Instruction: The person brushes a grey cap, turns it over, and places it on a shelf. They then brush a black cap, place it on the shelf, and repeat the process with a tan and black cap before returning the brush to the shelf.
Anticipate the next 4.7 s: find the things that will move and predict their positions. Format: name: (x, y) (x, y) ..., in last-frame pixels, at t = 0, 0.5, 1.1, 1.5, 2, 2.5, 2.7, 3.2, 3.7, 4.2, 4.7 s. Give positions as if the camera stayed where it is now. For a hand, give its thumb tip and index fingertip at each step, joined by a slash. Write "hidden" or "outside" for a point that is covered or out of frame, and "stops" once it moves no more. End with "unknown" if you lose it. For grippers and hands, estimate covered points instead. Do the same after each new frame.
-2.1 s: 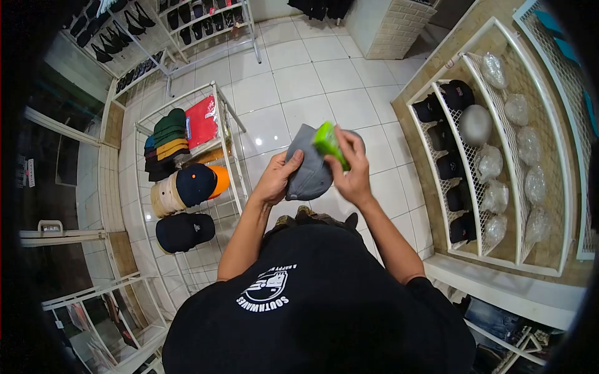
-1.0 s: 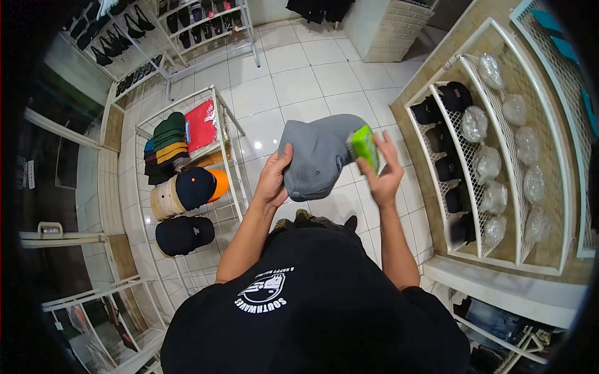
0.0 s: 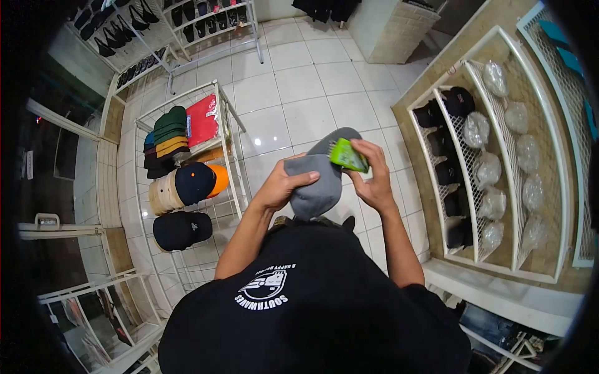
grey baseball cap: (318, 178) (322, 184) (317, 178) (327, 180) (374, 172) (418, 180) (422, 184) (433, 169) (431, 187) stops
green cleaning brush: (348, 155) (335, 155) (347, 146) (363, 142) (399, 140) (434, 156) (441, 148) (464, 152) (451, 156) (445, 149) (454, 155)
left hand: (320, 173)/(325, 161) (324, 174)/(328, 163) (318, 170)/(322, 158) (327, 172)/(330, 162) (374, 162)/(374, 152) (419, 167)/(415, 156) (424, 177)/(419, 163) (420, 170)/(422, 162) (424, 164)/(418, 159) stops
right hand: (346, 166)/(352, 141) (334, 165)/(339, 139) (342, 151)/(356, 128) (351, 149)/(368, 128) (392, 147)/(406, 126) (429, 164)/(440, 142) (436, 155)/(446, 134) (468, 151)/(462, 136) (457, 162)/(450, 139) (442, 157)/(448, 130) (449, 166)/(459, 140)

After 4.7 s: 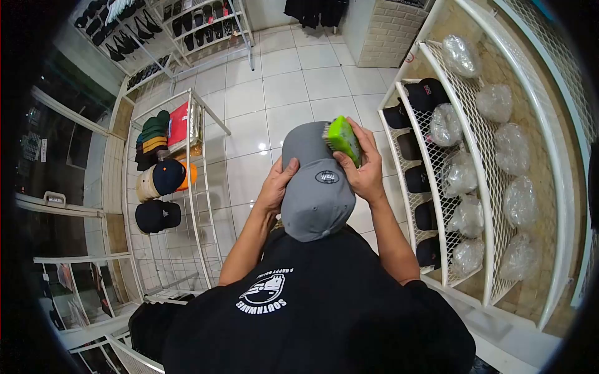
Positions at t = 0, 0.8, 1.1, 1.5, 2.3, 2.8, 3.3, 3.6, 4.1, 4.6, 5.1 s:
grey baseball cap: (315, 184) (301, 157) (326, 159) (331, 170) (325, 191) (331, 184) (334, 186) (335, 184) (338, 189) (333, 179) (328, 173)
green cleaning brush: (343, 141) (368, 169) (379, 154) (372, 145) (335, 151) (349, 152) (353, 150) (361, 150) (342, 154) (354, 147) (357, 142)
left hand: (295, 157)/(305, 149) (268, 137)/(280, 134) (286, 149)/(300, 161) (294, 180)/(289, 146) (313, 163)/(307, 169) (315, 165)/(306, 171) (316, 166)/(310, 171) (316, 166)/(310, 171) (321, 169)/(317, 171) (313, 165)/(312, 163) (305, 164)/(305, 158)
right hand: (336, 154)/(350, 121) (352, 175)/(374, 138) (358, 161)/(378, 128) (356, 158)/(354, 146) (327, 158)/(347, 125) (336, 153)/(361, 135) (341, 149)/(367, 134) (347, 146)/(376, 134) (332, 152)/(362, 139) (342, 146)/(372, 134) (346, 139)/(375, 131)

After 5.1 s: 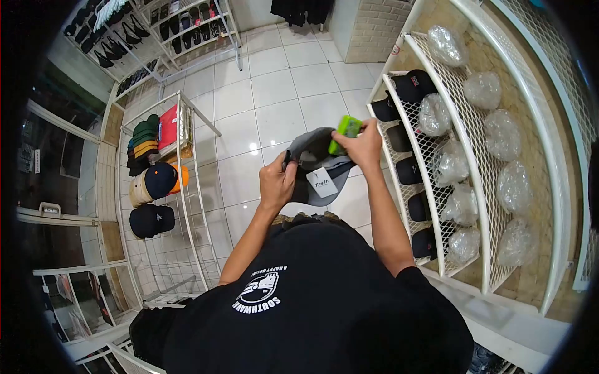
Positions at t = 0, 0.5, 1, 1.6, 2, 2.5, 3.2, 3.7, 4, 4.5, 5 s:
grey baseball cap: (316, 165) (299, 119) (314, 173) (328, 161) (323, 179) (323, 180) (324, 177) (330, 168) (334, 187) (334, 187) (331, 181)
green cleaning brush: (344, 135) (328, 126) (329, 156) (303, 156) (319, 139) (321, 144) (333, 140) (350, 156) (346, 163) (339, 156) (347, 151)
left hand: (293, 158)/(293, 152) (282, 138)/(273, 129) (297, 163)/(298, 149) (301, 182)/(305, 150) (304, 181)/(311, 150) (303, 179)/(308, 147) (308, 179)/(316, 149) (312, 182)/(312, 156) (317, 174)/(321, 158) (321, 157)/(326, 151) (315, 159)/(320, 152)
right hand: (333, 131)/(362, 122) (322, 123)/(329, 107) (323, 168)/(327, 141) (307, 154)/(320, 124) (313, 147)/(324, 118) (314, 147)/(329, 120) (322, 138)/(347, 121) (346, 158)/(351, 134) (343, 174)/(344, 146) (333, 150)/(351, 138) (337, 145)/(360, 139)

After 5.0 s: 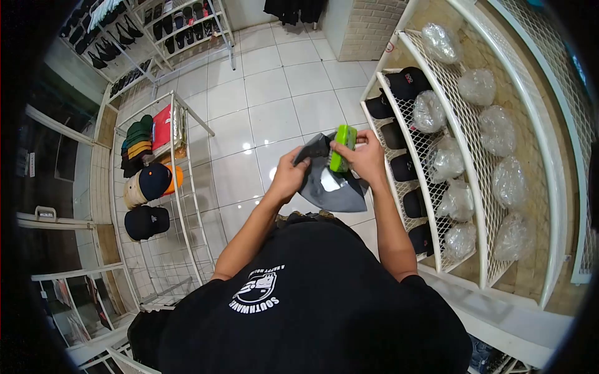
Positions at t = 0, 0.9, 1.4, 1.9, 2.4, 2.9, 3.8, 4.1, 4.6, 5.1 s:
grey baseball cap: (327, 179) (332, 170) (326, 160) (329, 166) (335, 166) (338, 172) (414, 180) (404, 172) (370, 181) (313, 185)
green cleaning brush: (343, 148) (345, 141) (341, 136) (337, 129) (357, 136) (346, 130) (482, 156) (484, 167) stops
left hand: (310, 157)/(316, 149) (310, 153)/(317, 138) (300, 153)/(308, 134) (305, 155)/(311, 138) (316, 172)/(322, 150) (322, 159)/(324, 157) (402, 161)/(402, 163) (391, 155)/(392, 157) (355, 144)/(355, 142) (311, 180)/(311, 183)
right hand: (332, 143)/(356, 136) (339, 133)/(355, 129) (333, 130)/(352, 124) (329, 123)/(344, 117) (349, 128)/(356, 123) (336, 133)/(356, 116) (478, 159)/(487, 153) (442, 172)/(448, 157) (374, 172)/(374, 164) (324, 147)/(322, 155)

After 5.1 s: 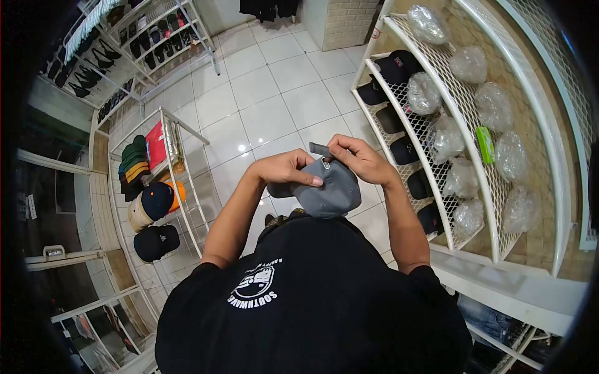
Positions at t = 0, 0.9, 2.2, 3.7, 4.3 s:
grey baseball cap: (323, 187) (269, 158) (267, 162) (295, 177) (289, 169)
left hand: (320, 182)/(320, 185) (269, 138)/(270, 139) (271, 144)/(263, 141) (280, 138)/(287, 150) (259, 115)/(278, 125)
right hand: (329, 148)/(328, 156) (287, 141)/(284, 135) (288, 148)/(284, 141) (300, 130)/(305, 147) (320, 152)/(316, 138)

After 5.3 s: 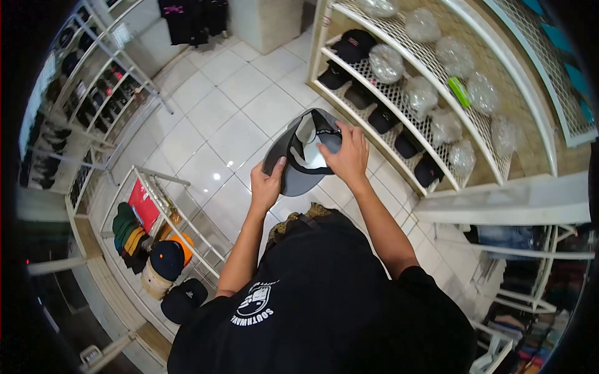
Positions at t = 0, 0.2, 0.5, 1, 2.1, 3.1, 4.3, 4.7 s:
grey baseball cap: (302, 151) (317, 153) (337, 112) (349, 93) (304, 98) (310, 106) (338, 106) (355, 83)
crumpled clear plastic stuffing ball: (387, 64) (387, 64) (387, 64) (379, 64) (316, 80) (316, 90) (345, 102) hidden
left hand: (281, 157)/(282, 156) (288, 151)/(290, 153) (315, 121)/(316, 122) (340, 108)/(331, 102) (295, 116)/(291, 114) (296, 107)/(289, 116) (321, 111)/(328, 97) (327, 105)/(343, 88)
right hand: (328, 139)/(339, 122) (363, 129)/(367, 125) (364, 93)/(374, 85) (379, 75)/(389, 62) (312, 99)/(328, 79) (315, 107)/(348, 68) (345, 91)/(367, 78) (359, 83)/(367, 94)

